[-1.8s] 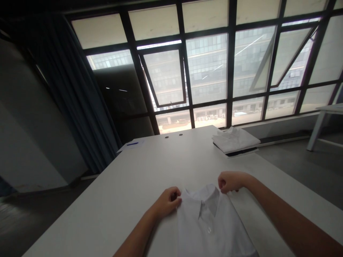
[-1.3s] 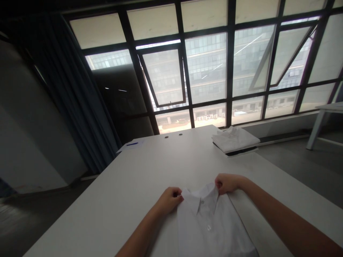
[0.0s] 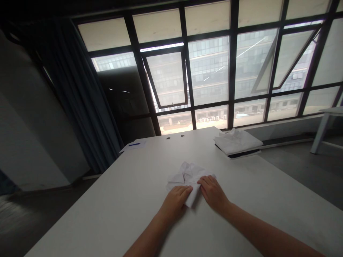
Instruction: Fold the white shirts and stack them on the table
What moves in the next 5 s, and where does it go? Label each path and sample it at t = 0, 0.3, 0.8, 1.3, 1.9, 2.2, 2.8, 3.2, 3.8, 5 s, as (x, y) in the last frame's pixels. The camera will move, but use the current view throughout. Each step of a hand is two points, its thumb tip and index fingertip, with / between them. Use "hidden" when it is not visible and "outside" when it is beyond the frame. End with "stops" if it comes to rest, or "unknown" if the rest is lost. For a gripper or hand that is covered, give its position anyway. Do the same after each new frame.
white collared shirt: (191, 183) (191, 181) (195, 178) (259, 178) (238, 138) stops
left hand: (186, 205)/(194, 190) (180, 197)/(188, 188) (183, 195)/(186, 186) (187, 196)/(190, 191) (188, 196)/(191, 190) (189, 196)/(192, 190) (194, 203)/(191, 184) unknown
right hand: (202, 187)/(198, 185) (202, 193)/(193, 185) (206, 180)/(201, 180) (249, 158)/(249, 159) (238, 146)/(237, 143) (239, 148)/(239, 144) (199, 196)/(195, 184) (199, 208)/(194, 189) unknown

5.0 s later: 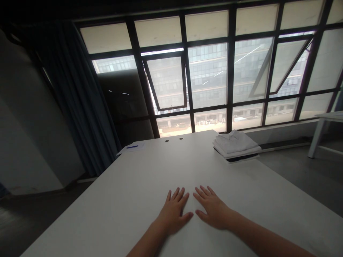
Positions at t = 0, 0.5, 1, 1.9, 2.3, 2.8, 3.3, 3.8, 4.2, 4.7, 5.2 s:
white collared shirt: (236, 143) (236, 143) (236, 141) (182, 213) (205, 212) (187, 203) (214, 181) (189, 181) (189, 209) (216, 190) (193, 198)
right hand: (197, 213)/(192, 194) (200, 208)/(195, 194) (220, 153)/(221, 149) (208, 214)/(201, 214) (206, 203)/(206, 199) (198, 188)/(198, 190) (223, 150)/(221, 153) (233, 148)/(232, 145) (211, 176)/(211, 181) (226, 149)/(224, 146) (229, 149)/(225, 139)

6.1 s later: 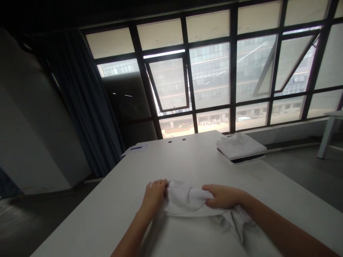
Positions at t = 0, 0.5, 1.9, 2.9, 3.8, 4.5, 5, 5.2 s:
white collared shirt: (193, 206) (171, 205) (140, 185) (134, 192) stops
white collared shirt: (241, 145) (241, 145) (242, 143) (189, 215) (201, 219) (223, 206) (204, 205) (204, 208)
left hand: (161, 189)/(167, 187) (182, 207)/(174, 187) (146, 196)/(145, 192) (170, 192)/(171, 183) (193, 208)/(198, 200) (193, 213)/(192, 210) (140, 195)/(137, 199) (156, 190)/(154, 190)
right hand: (211, 205)/(203, 198) (188, 254)/(175, 225) (232, 156)/(233, 154) (219, 200)/(219, 201) (203, 183)/(204, 185) (247, 175)/(247, 173) (257, 175)/(256, 172) (237, 176)/(239, 175)

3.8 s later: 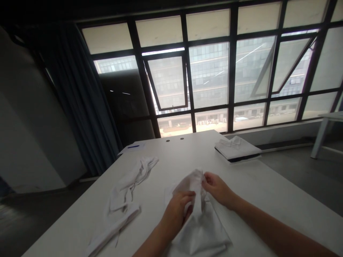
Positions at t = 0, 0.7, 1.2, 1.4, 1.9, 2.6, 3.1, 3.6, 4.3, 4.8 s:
white collared shirt: (197, 218) (219, 205) (200, 204) (200, 207) (203, 206) (203, 212) (209, 213) (206, 216) (199, 209) (205, 212)
left hand: (190, 207)/(195, 199) (190, 212)/(188, 209) (136, 194)/(133, 198) (152, 189)/(151, 189) (184, 227)/(183, 220) (172, 221)/(172, 210) (208, 249)/(204, 220) (162, 221)/(159, 213) (157, 210)/(156, 190) (183, 247)/(183, 194)
right hand: (200, 182)/(201, 184) (243, 174)/(244, 173) (253, 174)/(253, 172) (234, 175)/(236, 175) (214, 194)/(217, 195) (240, 224)/(231, 225) (222, 211)/(213, 196) (212, 191)/(211, 191) (227, 168)/(223, 163) (222, 200)/(218, 195)

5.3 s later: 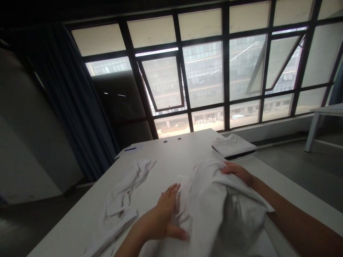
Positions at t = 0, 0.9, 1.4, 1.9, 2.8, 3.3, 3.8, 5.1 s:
white collared shirt: (217, 207) (192, 209) (148, 197) (140, 197) (125, 197) stops
white collared shirt: (234, 145) (234, 145) (234, 145) (234, 145) (233, 143) (224, 146) (186, 194) (215, 183)
left hand: (185, 240)/(179, 185) (165, 202)/(170, 194) (130, 159)/(134, 152) unknown
right hand: (219, 170)/(214, 170) (217, 220)/(201, 192) (168, 204)/(164, 189) (164, 217)/(160, 218) (224, 156)/(224, 156) (217, 152)/(215, 152) (210, 207)/(206, 206) (248, 152)/(248, 148)

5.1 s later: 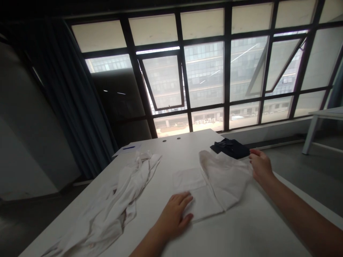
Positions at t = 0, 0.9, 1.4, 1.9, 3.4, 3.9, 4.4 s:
white collared shirt: (214, 184) (192, 190) (196, 210) (206, 213) (209, 206) (193, 184) (190, 194)
left hand: (191, 216)/(195, 199) (141, 194)/(137, 201) (179, 216)/(180, 197) (166, 203)/(165, 201) (162, 190)/(169, 188) unknown
right hand: (248, 153)/(248, 149) (210, 210)/(210, 212) (211, 213)/(203, 207) (221, 167)/(221, 172) (234, 158)/(233, 160) (252, 147)/(249, 148) (216, 203)/(211, 198)

